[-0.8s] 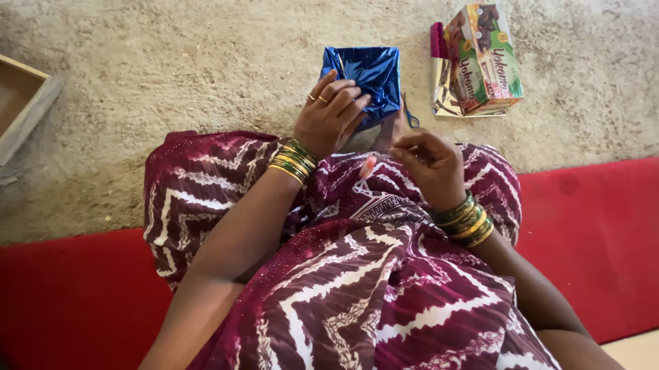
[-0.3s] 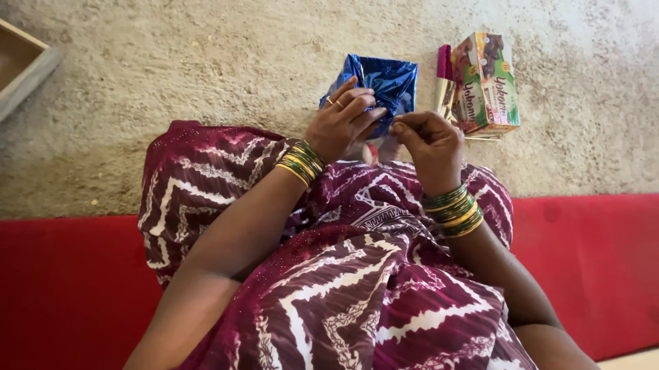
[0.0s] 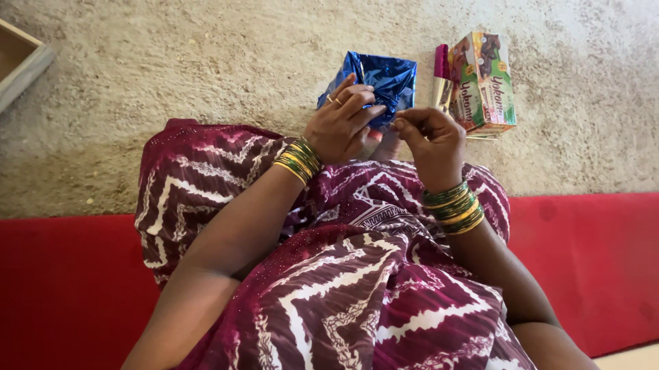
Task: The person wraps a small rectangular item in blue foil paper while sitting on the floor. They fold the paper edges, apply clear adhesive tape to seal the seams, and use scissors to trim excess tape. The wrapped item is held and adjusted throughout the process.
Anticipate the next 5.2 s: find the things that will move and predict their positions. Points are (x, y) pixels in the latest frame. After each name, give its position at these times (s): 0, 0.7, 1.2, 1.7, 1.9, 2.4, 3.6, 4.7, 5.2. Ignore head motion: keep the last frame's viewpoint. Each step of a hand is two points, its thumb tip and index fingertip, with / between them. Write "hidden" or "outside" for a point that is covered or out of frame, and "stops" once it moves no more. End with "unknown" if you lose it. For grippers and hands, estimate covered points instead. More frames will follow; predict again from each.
left hand: (368, 130)/(381, 108) (361, 135)/(381, 105) (378, 146)/(384, 109) (383, 157)/(383, 109) (376, 146)/(384, 110) (373, 143)/(381, 109) (375, 143)/(382, 109) (369, 140)/(383, 109) (373, 137)/(377, 111)
right hand: (401, 123)/(401, 117) (399, 123)/(399, 118) (402, 117)/(401, 111) (404, 114)/(404, 107) (403, 110)/(402, 104) (403, 110)/(400, 105) (403, 106)/(400, 103) (397, 96)/(395, 93) (394, 90)/(393, 87)

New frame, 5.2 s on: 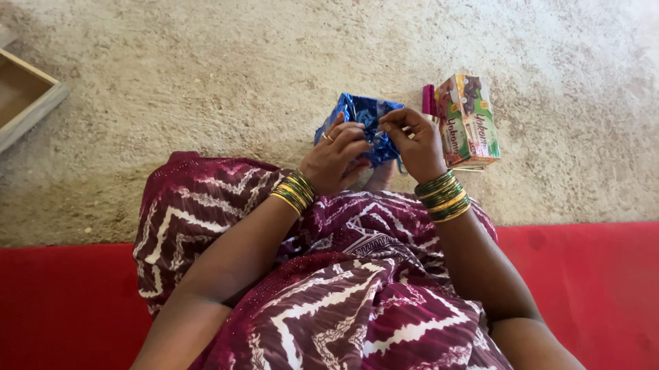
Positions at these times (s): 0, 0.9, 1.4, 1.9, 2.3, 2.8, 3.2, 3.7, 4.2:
left hand: (366, 169)/(369, 144) (366, 168)/(365, 148) (363, 169)/(365, 148) (363, 170)/(365, 148) (363, 169)/(364, 148) (363, 170)/(365, 149) (363, 171)/(364, 149) (364, 167)/(363, 150) (357, 169)/(356, 149)
right hand: (385, 126)/(383, 122) (380, 115)/(381, 112) (380, 113)/(381, 112) (380, 114)/(380, 112) (372, 108)/(374, 106) (373, 107)/(378, 103) (373, 106)/(376, 101) (376, 106)/(371, 102) (369, 104)/(361, 105)

